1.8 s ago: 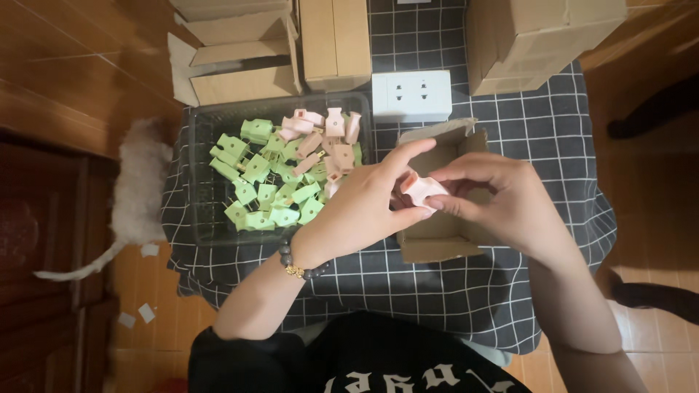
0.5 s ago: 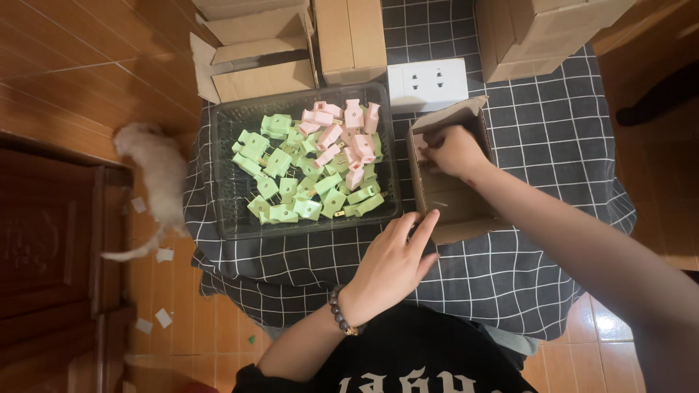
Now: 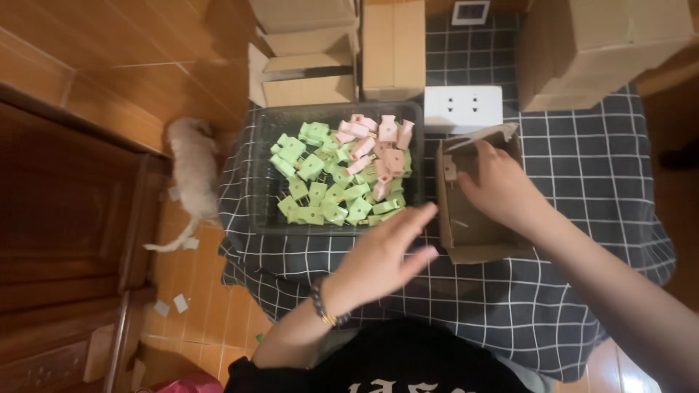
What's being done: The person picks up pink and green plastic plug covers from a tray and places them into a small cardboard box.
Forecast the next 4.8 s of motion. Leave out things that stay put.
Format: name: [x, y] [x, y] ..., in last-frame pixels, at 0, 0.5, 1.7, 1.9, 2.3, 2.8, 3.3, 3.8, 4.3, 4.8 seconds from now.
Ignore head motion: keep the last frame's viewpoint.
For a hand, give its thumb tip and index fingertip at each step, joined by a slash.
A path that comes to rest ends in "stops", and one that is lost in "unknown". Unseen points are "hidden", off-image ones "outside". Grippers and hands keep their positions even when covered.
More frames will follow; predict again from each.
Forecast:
pink plastic plug: [359, 164] [357, 162] [541, 148] [541, 147] [551, 145] [542, 158] [557, 149] [533, 165] [546, 170] [557, 159]
left hand: [434, 248]/[438, 205] [354, 173]/[348, 161] [507, 168]/[521, 114] [505, 155]/[519, 106] [523, 172]/[515, 123] [517, 143]/[524, 118] [530, 178]/[521, 127] [525, 154]/[529, 124] [537, 176]/[545, 130] [536, 175]/[549, 128]
right hand: [460, 176]/[474, 148] [541, 176]/[537, 151] [539, 176]/[555, 124] [546, 171]/[561, 117] [554, 183]/[558, 121] [543, 196]/[555, 148] [573, 185]/[563, 132] [518, 209]/[536, 156] [519, 212]/[554, 153] [531, 180]/[575, 151]

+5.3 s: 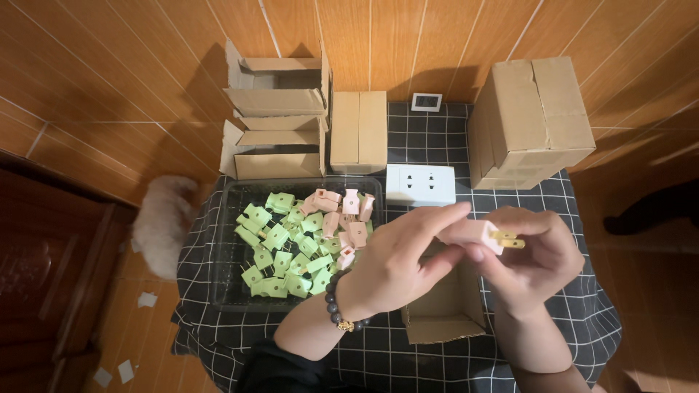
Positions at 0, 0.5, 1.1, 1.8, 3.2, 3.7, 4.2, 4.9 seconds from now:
pink plastic plug: [472, 235] [460, 242] [465, 240] [458, 244] [451, 252] [454, 241] [461, 236] [453, 230]
left hand: [462, 247]/[462, 208] [435, 241]/[462, 214] [437, 255]/[433, 213] [431, 231]/[442, 208] [458, 266]/[457, 242] [439, 251]/[436, 221] [441, 255]/[442, 227] [424, 240]/[430, 213]
right hand: [469, 245]/[498, 226] [455, 264]/[482, 240] [479, 264]/[499, 219] [462, 272]/[485, 245] [446, 254]/[438, 212] [488, 244]/[444, 241] [504, 232]/[470, 221] [462, 244]/[480, 209]

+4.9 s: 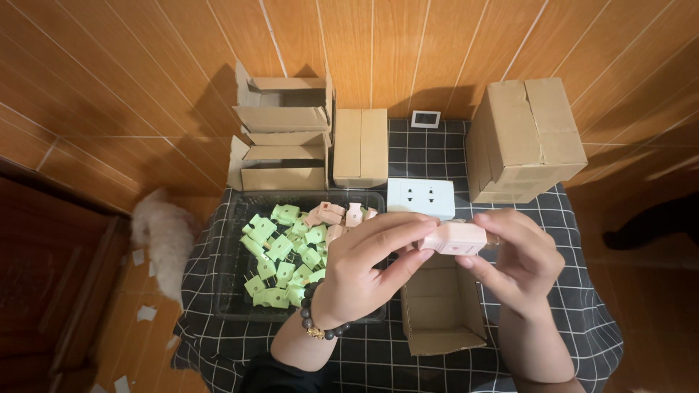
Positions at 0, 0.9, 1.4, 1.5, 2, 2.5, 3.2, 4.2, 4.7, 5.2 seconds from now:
pink plastic plug: [454, 238] [457, 253] [461, 248] [461, 247] [455, 249] [468, 258] [464, 244] [477, 265] [472, 250] [463, 236]
left hand: [427, 247]/[433, 221] [436, 248]/[451, 220] [441, 264]/[443, 229] [441, 262]/[443, 226] [434, 241]/[452, 207] [449, 279]/[442, 243] [429, 248]/[441, 227] [440, 280]/[435, 247] [434, 260]/[433, 235] [424, 242]/[430, 231]
right hand: [464, 252]/[480, 218] [452, 280]/[473, 243] [472, 279]/[471, 240] [467, 277]/[471, 240] [454, 268]/[472, 238] [483, 289]/[479, 251] [451, 260]/[475, 230] [467, 289]/[473, 245] [462, 265]/[478, 228] [463, 247]/[474, 221]

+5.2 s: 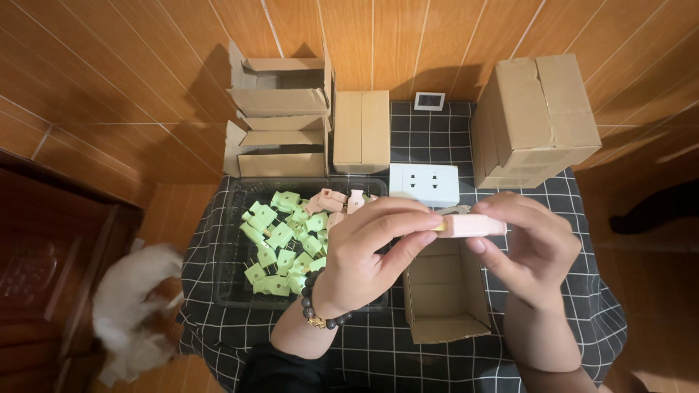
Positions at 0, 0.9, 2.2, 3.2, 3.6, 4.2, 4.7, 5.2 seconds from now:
pink plastic plug: [472, 226] [463, 312] [420, 228] [418, 222] [408, 234] [408, 234] hidden hidden
pink plastic plug: [334, 221] [334, 221] [334, 221] [334, 221] [335, 216] [399, 239] [472, 192] [461, 171]
left hand: [431, 232]/[437, 220] [437, 346]/[455, 302] [429, 314]/[426, 290] [425, 323]/[429, 291] [341, 216]/[333, 210] [401, 229]/[395, 205] [442, 238]/[438, 225] [440, 223]/[437, 197]
right hand: [470, 236]/[482, 209] [469, 320]/[463, 293] [434, 232]/[432, 214] [418, 211]/[429, 211] [497, 245]/[481, 231] [539, 251]/[537, 189] [472, 257]/[485, 202] [475, 232]/[492, 194]

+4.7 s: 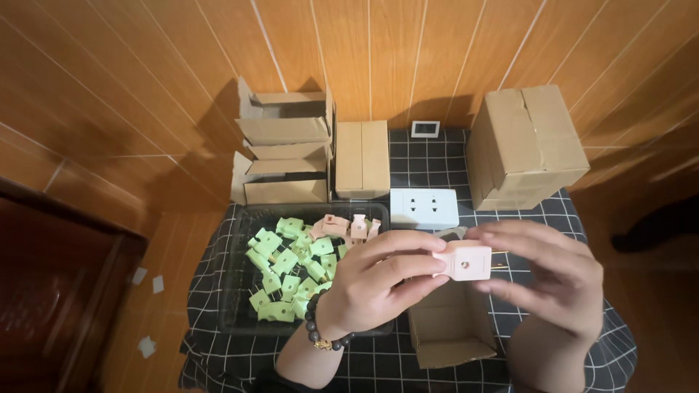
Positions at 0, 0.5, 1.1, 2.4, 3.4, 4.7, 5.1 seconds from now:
pink plastic plug: [464, 261] [463, 248] [458, 261] [484, 278] [479, 266] [473, 273] [467, 278]
left hand: [444, 276]/[439, 264] [441, 260]/[437, 235] [439, 256]/[440, 234] [471, 287]/[475, 251] [460, 269]/[471, 235] [454, 287]/[443, 248] [441, 263]/[446, 246]
right hand: [475, 292]/[483, 238] [477, 267]/[490, 230] [483, 288]/[481, 257] [466, 305]/[495, 263] [478, 282]/[506, 254] [484, 293]/[499, 256] [486, 297]/[495, 277]

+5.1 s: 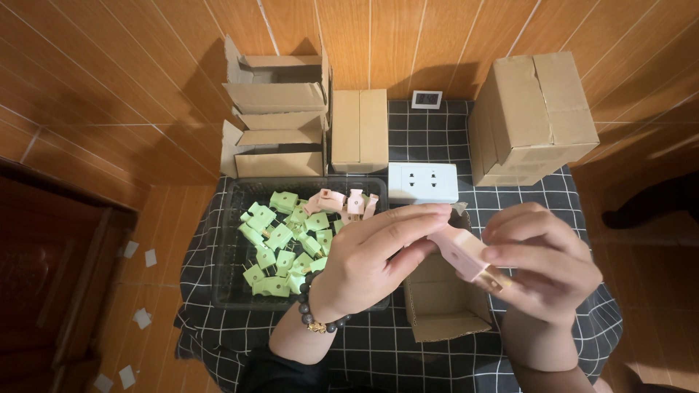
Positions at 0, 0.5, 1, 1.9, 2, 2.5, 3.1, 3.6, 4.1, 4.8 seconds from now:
left hand: [433, 236]/[440, 218] [440, 255]/[440, 235] [458, 281]/[458, 255] [447, 270]/[434, 225] [446, 269]/[437, 222] [425, 233]/[434, 229] [445, 239]/[461, 213] [442, 277]/[429, 229] [429, 245]/[440, 239] [460, 270]/[459, 252]
right hand: [478, 271]/[488, 251] [475, 255]/[492, 218] [460, 257]/[466, 215] [485, 274]/[482, 223] [481, 268]/[483, 219] [475, 251]/[486, 224] [456, 283]/[474, 244] [481, 272]/[479, 221] [477, 255]/[480, 231] [456, 253]/[442, 225]

